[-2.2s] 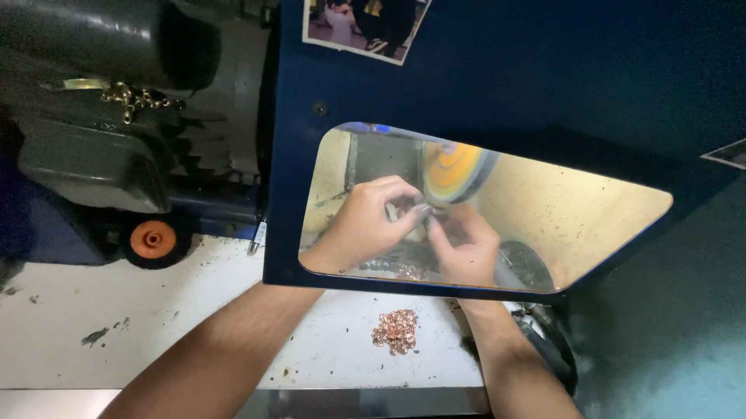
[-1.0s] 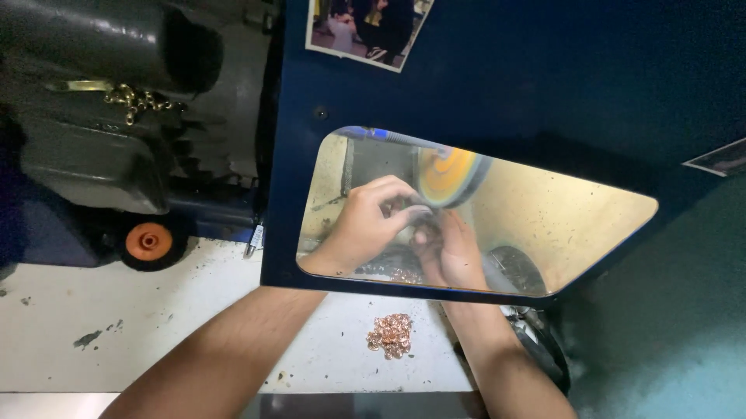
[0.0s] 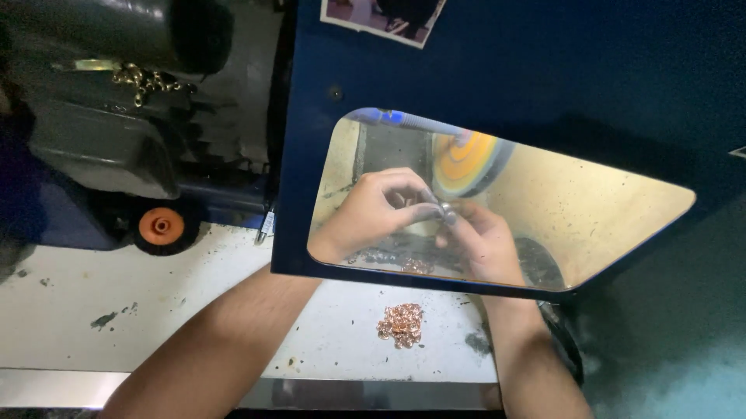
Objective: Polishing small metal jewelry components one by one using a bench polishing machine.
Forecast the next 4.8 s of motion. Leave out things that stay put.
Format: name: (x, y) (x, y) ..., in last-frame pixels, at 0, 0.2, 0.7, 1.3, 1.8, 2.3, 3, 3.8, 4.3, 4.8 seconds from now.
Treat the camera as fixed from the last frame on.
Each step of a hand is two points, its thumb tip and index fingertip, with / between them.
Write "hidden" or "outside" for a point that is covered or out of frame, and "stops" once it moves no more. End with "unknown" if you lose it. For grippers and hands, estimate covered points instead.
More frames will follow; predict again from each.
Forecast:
small rose-gold jewelry component: (445, 208) (430, 242) (430, 253) hidden hidden hidden hidden hidden hidden hidden
small rose-gold jewelry component: hidden hidden hidden hidden hidden (387, 313) (441, 211) (438, 208) (437, 210) (443, 198)
left hand: (441, 207)/(440, 198) (424, 189)/(429, 185) (424, 193)/(429, 196) (424, 193)/(429, 196) (429, 202)/(426, 203) (431, 203)/(425, 206) (434, 214)/(435, 200) (427, 204)/(435, 199) (427, 203)/(445, 197) (433, 194)/(436, 185)
right hand: (445, 215)/(445, 216) (436, 247)/(433, 237) (443, 252)/(427, 247) (445, 267)/(416, 260) (388, 338)/(391, 325) (394, 322)/(391, 319) (437, 219)/(447, 206) (435, 217)/(433, 212) (428, 218)/(426, 219) (446, 201)/(439, 198)

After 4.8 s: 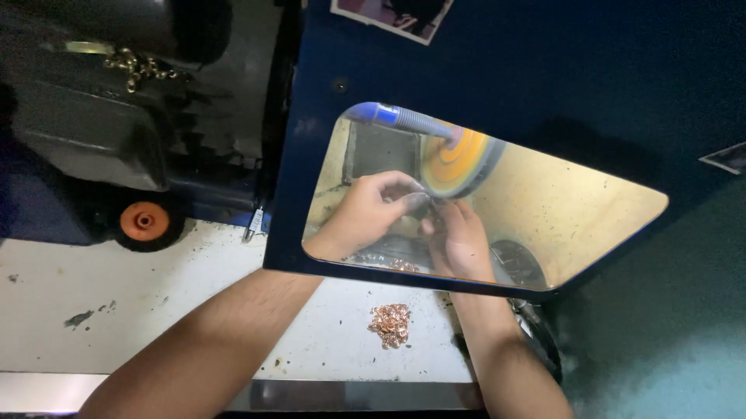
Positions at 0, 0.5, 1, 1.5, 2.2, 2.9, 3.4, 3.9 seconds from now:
left hand: (421, 194)/(424, 185) (427, 195)/(427, 190) (429, 199)/(432, 193) (430, 209)/(433, 199) (414, 200)/(425, 189) (422, 199)/(429, 190) stops
right hand: (433, 201)/(426, 198) (432, 201)/(434, 206) (431, 199)/(439, 211) (435, 213)/(434, 217) (423, 206)/(427, 196) (430, 199)/(427, 200) (428, 195)/(431, 200) (426, 199)/(426, 204)

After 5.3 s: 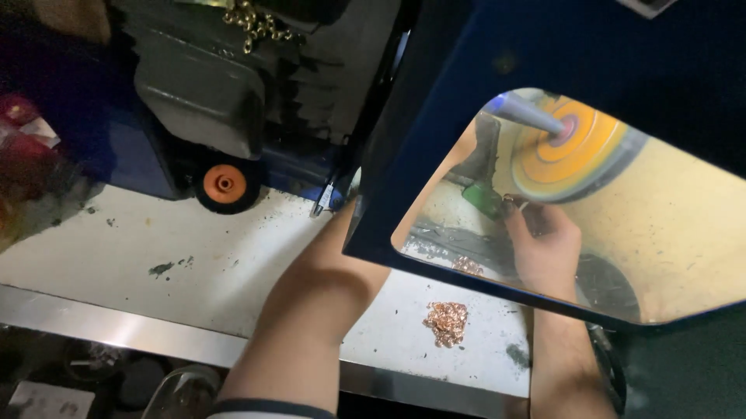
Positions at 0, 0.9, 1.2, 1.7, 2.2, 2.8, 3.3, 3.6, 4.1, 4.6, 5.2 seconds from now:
small rose-gold jewelry component: (509, 199) (500, 195) (499, 202) (473, 234) hidden hidden hidden hidden hidden hidden hidden
small rose-gold jewelry component: hidden hidden hidden hidden hidden hidden hidden (470, 325) (523, 237) (513, 208) (509, 210)
left hand: (466, 152)/(465, 145) (483, 125)/(483, 120) (489, 117)/(485, 116) (410, 253)/(426, 235) (326, 233)/(338, 232) (445, 278)/(430, 284) (461, 251)/(472, 242) (458, 247)/(470, 238) (520, 237)/(512, 232) (495, 212)/(502, 197) (499, 211)/(513, 198)
right hand: (508, 208)/(518, 199) (503, 207)/(510, 195) (502, 206)/(513, 201) (471, 237)/(482, 227) (353, 245)/(368, 242) (504, 302)/(501, 302) (468, 320)/(463, 303) (478, 329)/(478, 315) (531, 249)/(528, 236) (512, 219)/(514, 202) (508, 212)/(498, 210)

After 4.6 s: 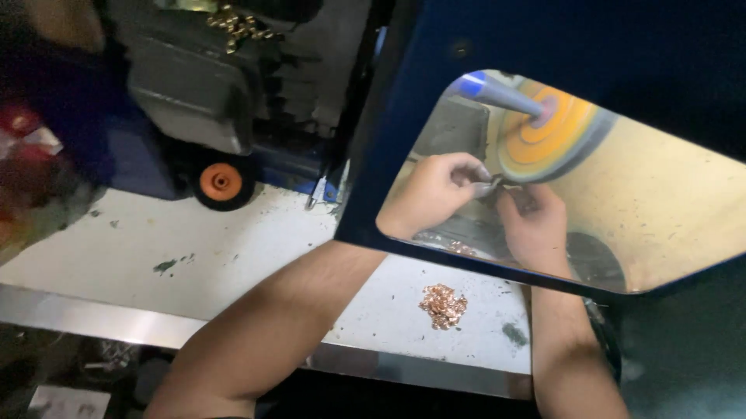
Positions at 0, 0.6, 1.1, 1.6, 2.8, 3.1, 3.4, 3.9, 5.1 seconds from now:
left hand: (484, 187)/(489, 173) (486, 186)/(498, 172) (496, 178)/(499, 165) (497, 170)/(500, 160) (497, 176)/(507, 167) (490, 187)/(501, 179) (496, 177)/(501, 168) (493, 177)/(498, 165) (500, 184)/(503, 180)
right hand: (502, 196)/(503, 179) (497, 188)/(488, 188) (494, 186)/(491, 193) (500, 176)/(495, 184) (497, 177)/(491, 179) (503, 193)/(505, 171) (500, 180)/(487, 178) (489, 180)/(483, 177) (499, 192)/(500, 184)

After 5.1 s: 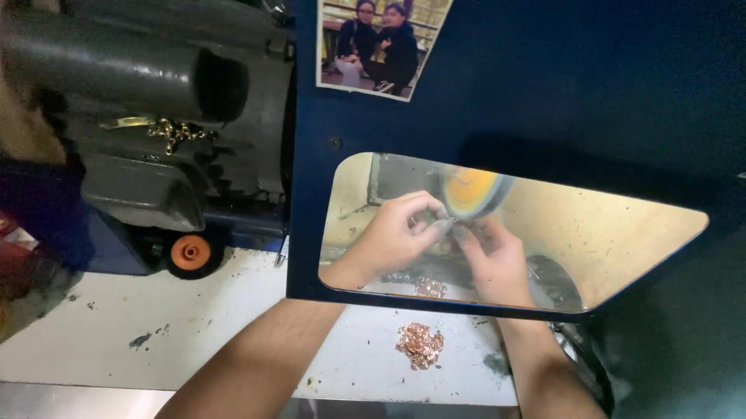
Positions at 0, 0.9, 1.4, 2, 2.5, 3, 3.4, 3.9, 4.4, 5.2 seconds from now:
left hand: (447, 224)/(451, 219) (459, 221)/(463, 215) (461, 216)/(464, 209) (447, 228)/(458, 230) (458, 212)/(462, 208) (459, 227)/(461, 224) (454, 223)/(454, 217) (441, 230)/(442, 215) (435, 224)/(442, 218) (439, 217)/(445, 207)
right hand: (453, 230)/(456, 221) (464, 223)/(455, 217) (463, 220)/(454, 215) (461, 241)/(459, 233) (457, 223)/(449, 220) (458, 236)/(459, 234) (457, 230)/(456, 232) (439, 236)/(442, 231) (448, 229)/(446, 222) (458, 219)/(449, 227)

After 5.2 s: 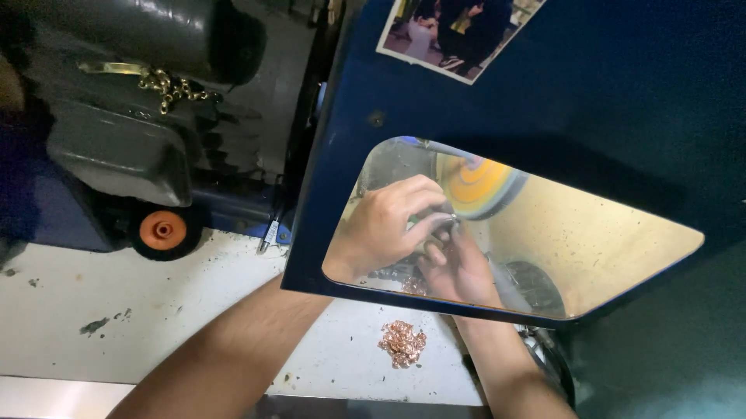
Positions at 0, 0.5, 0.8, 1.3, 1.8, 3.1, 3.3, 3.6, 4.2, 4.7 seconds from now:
left hand: (442, 216)/(449, 206) (443, 224)/(451, 216) (437, 222)/(454, 217) (434, 221)/(446, 216) (445, 217)/(449, 212) (450, 234)/(456, 222) (447, 228)/(447, 221) (437, 221)/(440, 217) (440, 222)/(447, 212) (446, 217)/(447, 208)
right hand: (454, 219)/(444, 227) (450, 234)/(445, 236) (464, 238)/(447, 233) (445, 231)/(441, 229) (450, 222)/(453, 228) (455, 229)/(457, 231) (445, 235)/(448, 234) (433, 232)/(443, 230) (441, 230)/(434, 226) (454, 221)/(452, 223)

